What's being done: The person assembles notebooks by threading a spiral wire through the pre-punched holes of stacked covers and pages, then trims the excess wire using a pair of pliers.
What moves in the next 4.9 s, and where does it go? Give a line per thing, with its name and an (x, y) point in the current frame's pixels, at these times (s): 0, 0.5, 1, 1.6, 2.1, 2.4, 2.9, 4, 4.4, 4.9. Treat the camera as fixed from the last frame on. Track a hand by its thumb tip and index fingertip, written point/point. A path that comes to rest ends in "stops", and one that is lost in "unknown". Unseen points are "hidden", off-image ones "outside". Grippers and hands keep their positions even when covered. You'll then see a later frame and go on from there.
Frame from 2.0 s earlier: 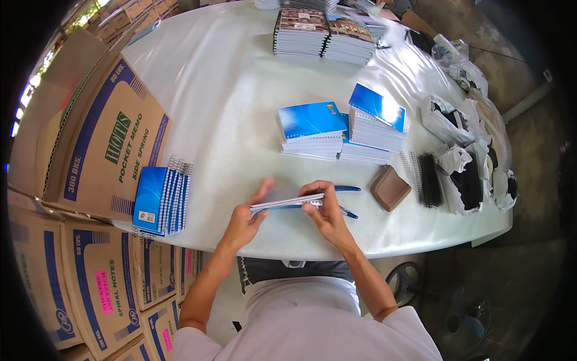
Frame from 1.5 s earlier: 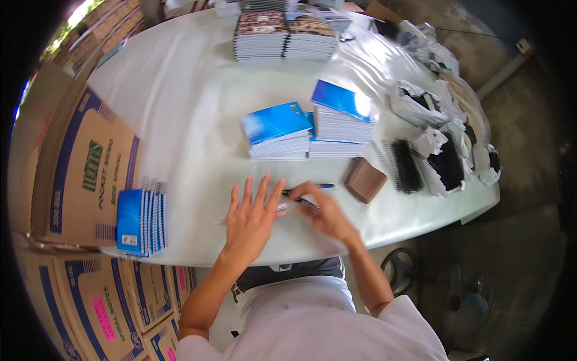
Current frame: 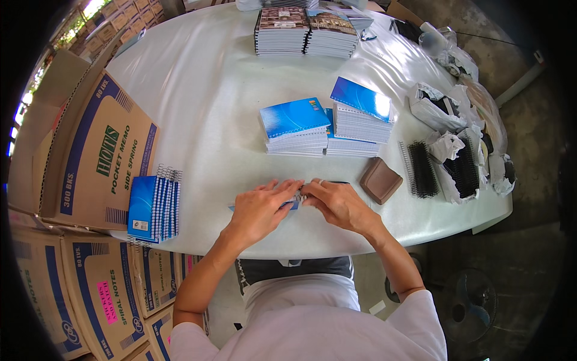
blue pocket notebook: (269, 206) (269, 205) (273, 213) (275, 209) (272, 207) (270, 204) (266, 203) (254, 196) (255, 184) (227, 186)
blue-handled pliers: (317, 196) (317, 196) (317, 196) (317, 196) (317, 196) (317, 196) (317, 196) (317, 196) (277, 225) (280, 216)
brown pad: (380, 180) (380, 180) (381, 175) (307, 202) (289, 194) (285, 191) (277, 196) (365, 182) (371, 191) (371, 191)
black spiral wire: (311, 196) (326, 193) (324, 220) (321, 209) (311, 211) (303, 205) (295, 207) (259, 185) (262, 184) (238, 187)
left hand: (289, 207)/(299, 182) (289, 206)/(299, 185) (293, 224)/(308, 196) (283, 218)/(283, 172) (274, 215)/(273, 165) (273, 210)/(246, 154) (268, 208)/(238, 159) (249, 199)/(239, 174) (262, 207)/(252, 185) (236, 211)/(229, 185)
right hand: (307, 205)/(305, 192) (304, 205)/(308, 196) (380, 196)/(382, 174) (328, 197)/(310, 196) (302, 199)/(294, 195) (306, 192)/(292, 193) (289, 194)/(281, 195) (340, 208)/(347, 180) (283, 236)/(274, 216) (280, 220)/(269, 210)

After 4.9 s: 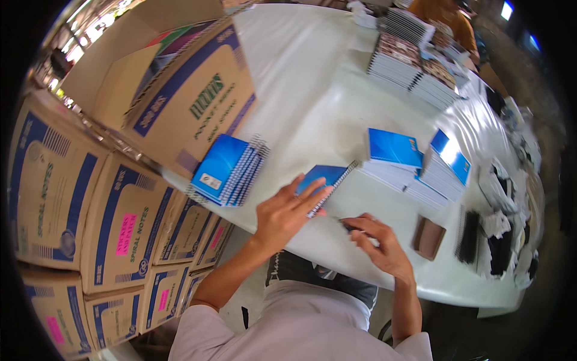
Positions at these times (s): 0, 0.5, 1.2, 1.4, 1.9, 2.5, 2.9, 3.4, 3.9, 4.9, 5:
blue pocket notebook: (321, 184) (258, 191) (223, 160) (220, 160) (219, 165) stops
blue pocket notebook: (394, 148) (394, 148) (394, 148) (394, 148) (390, 149) (389, 150) (390, 148) (390, 148) (412, 104) (353, 224) (346, 221)
blue-handled pliers: (357, 231) (386, 217) stops
black spiral wire: (332, 190) (261, 193) (239, 167) (237, 167) stops
left hand: (315, 210)/(324, 184) (208, 196)/(226, 153) (221, 192)/(225, 173) (246, 190)/(255, 168) (277, 199)/(298, 184) (278, 205)/(302, 189) (281, 207)/(306, 191) (282, 207)/(307, 193) (356, 212)/(365, 171) (355, 224)/(356, 176) (364, 231)/(382, 197)
right hand: (353, 234)/(346, 222) (288, 213)/(288, 165) (374, 162)/(361, 150) (381, 168)/(367, 156) (379, 168)/(368, 157) (379, 166)/(368, 155) (382, 166)/(369, 153) (380, 165)/(369, 157) (413, 117)/(407, 101) (355, 233)/(360, 219) (360, 236)/(362, 222)

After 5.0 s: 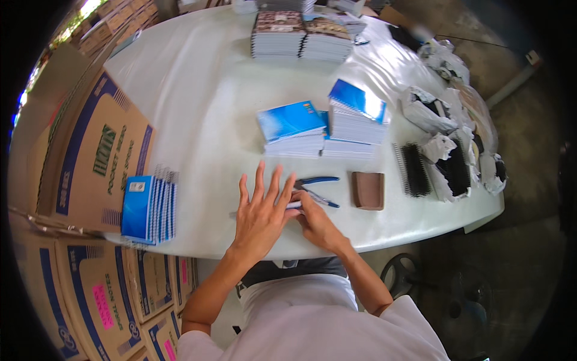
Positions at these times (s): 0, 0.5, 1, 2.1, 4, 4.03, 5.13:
brown pad: (368, 190) (368, 190) (368, 190) (368, 190) (285, 194) (287, 194) (340, 185)
black spiral wire: hidden (405, 154) (317, 200) (309, 201) (309, 206) (306, 205) (278, 200)
left hand: (293, 210)/(292, 171) (291, 211)/(293, 180) (290, 212)/(294, 181) (290, 214)/(296, 189) (279, 216)/(271, 158) (278, 215)/(270, 158) (268, 209)/(274, 186)
right hand: (296, 216)/(290, 202) (404, 151)/(405, 148) (312, 208)/(306, 198) (307, 210)/(306, 200) (296, 193)/(284, 191) (296, 193)/(284, 191) (278, 204)/(275, 195)

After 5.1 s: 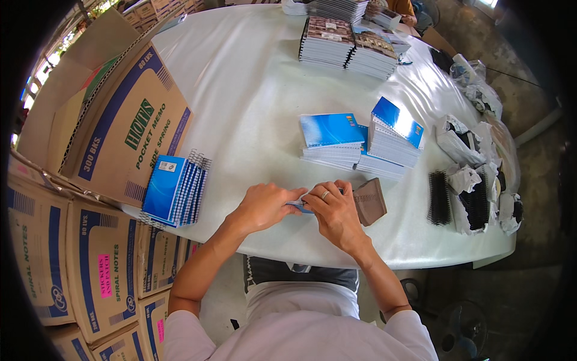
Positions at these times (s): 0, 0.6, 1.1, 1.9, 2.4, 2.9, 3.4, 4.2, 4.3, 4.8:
blue pocket notebook: (293, 207) (295, 209) (294, 222) (292, 214) (291, 212) (295, 214) (297, 215) (296, 212) (294, 212) (283, 189)
blue-handled pliers: (351, 203) (351, 203) (351, 203) (351, 203) (351, 203) (351, 203) (351, 203) (351, 203) (351, 203) (312, 231)
brown pad: (370, 201) (370, 201) (368, 204) (316, 208) (305, 202) (288, 193) (277, 194) (393, 198) stops
black spiral wire: (308, 205) (309, 205) (338, 233) (331, 224) (322, 224) (313, 216) (312, 215) (305, 205) (300, 204) (293, 193)
left hand: (296, 213)/(306, 191) (300, 208)/(305, 184) (296, 227)/(315, 208) (295, 217)/(266, 157) (296, 216)/(262, 160) (293, 213)/(252, 160) (290, 214)/(253, 162) (285, 213)/(291, 198) (275, 208)/(283, 194) (290, 217)/(284, 190)
right hand: (308, 209)/(306, 200) (307, 207)/(310, 200) (375, 216)/(362, 196) (322, 208)/(312, 201) (310, 207)/(304, 199) (298, 204)/(293, 195) (282, 203)/(284, 190) (337, 213)/(347, 185) (330, 215)/(343, 181) (316, 240)/(315, 215)

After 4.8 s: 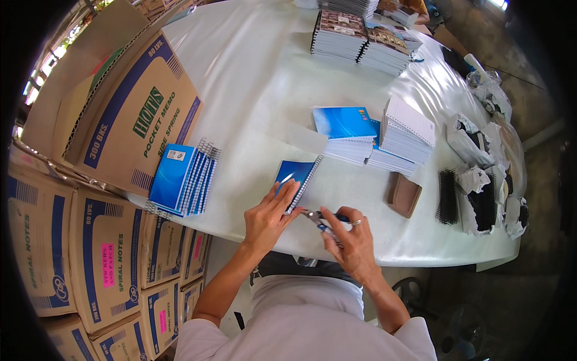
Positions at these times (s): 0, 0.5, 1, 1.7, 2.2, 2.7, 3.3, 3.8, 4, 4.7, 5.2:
blue pocket notebook: (295, 180) (287, 189) (190, 160) (172, 170) stops
blue-handled pliers: (325, 223) (312, 228) (346, 193) (358, 194) stops
loose blue notebook cover: (302, 139) (302, 139) (302, 139) (273, 154) (409, 121) (422, 116) (411, 122) (405, 126) (406, 126) (416, 127) (416, 127)
black spiral wire: (304, 185) (298, 193) (194, 163) (190, 171) stops
left hand: (299, 209)/(295, 182) (291, 208)/(296, 182) (192, 200)/(180, 169) (220, 196)/(224, 175) (264, 197)/(280, 184) (301, 194)/(323, 186) (319, 193)/(338, 184) (333, 159)/(341, 130) (339, 146)/(343, 120) (332, 140)/(338, 126) (327, 135)/(330, 130)
right hand: (325, 233)/(326, 208) (317, 228)/(310, 222) (339, 196)/(339, 178) (291, 149)/(284, 135) (419, 113)/(415, 105) (424, 120)/(427, 126) (402, 106)/(410, 102) (392, 103)/(397, 113) (400, 105)/(404, 108) (370, 143)/(370, 137) (344, 136)/(339, 124)

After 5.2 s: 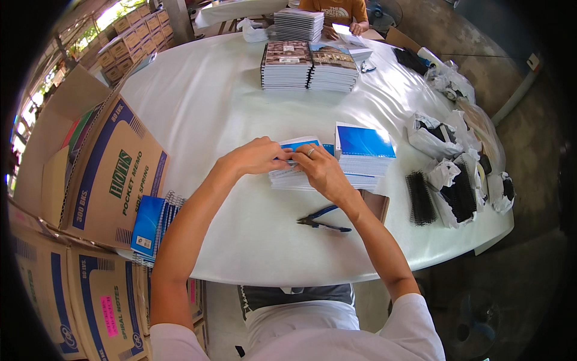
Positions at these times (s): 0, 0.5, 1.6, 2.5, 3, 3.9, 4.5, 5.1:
blue pocket notebook: (296, 150) (294, 150) (291, 152) (293, 142) (292, 224) (283, 238) (281, 245) (278, 243)
black spiral wire: hidden hidden hidden hidden hidden hidden (415, 190) (330, 238)
left hand: (284, 169)/(287, 163) (280, 170)/(293, 158) (266, 172)/(290, 159) (288, 160)/(272, 118) (269, 229)/(279, 200) (304, 241)/(304, 211) (303, 249)/(307, 217) (302, 244)/(309, 216)
right hand: (299, 167)/(292, 157) (300, 169)/(296, 160) (295, 172)/(294, 161) (299, 131)/(303, 130) (307, 230)/(319, 202) (310, 241)/(309, 228) (416, 182)/(416, 178) (324, 241)/(317, 236)

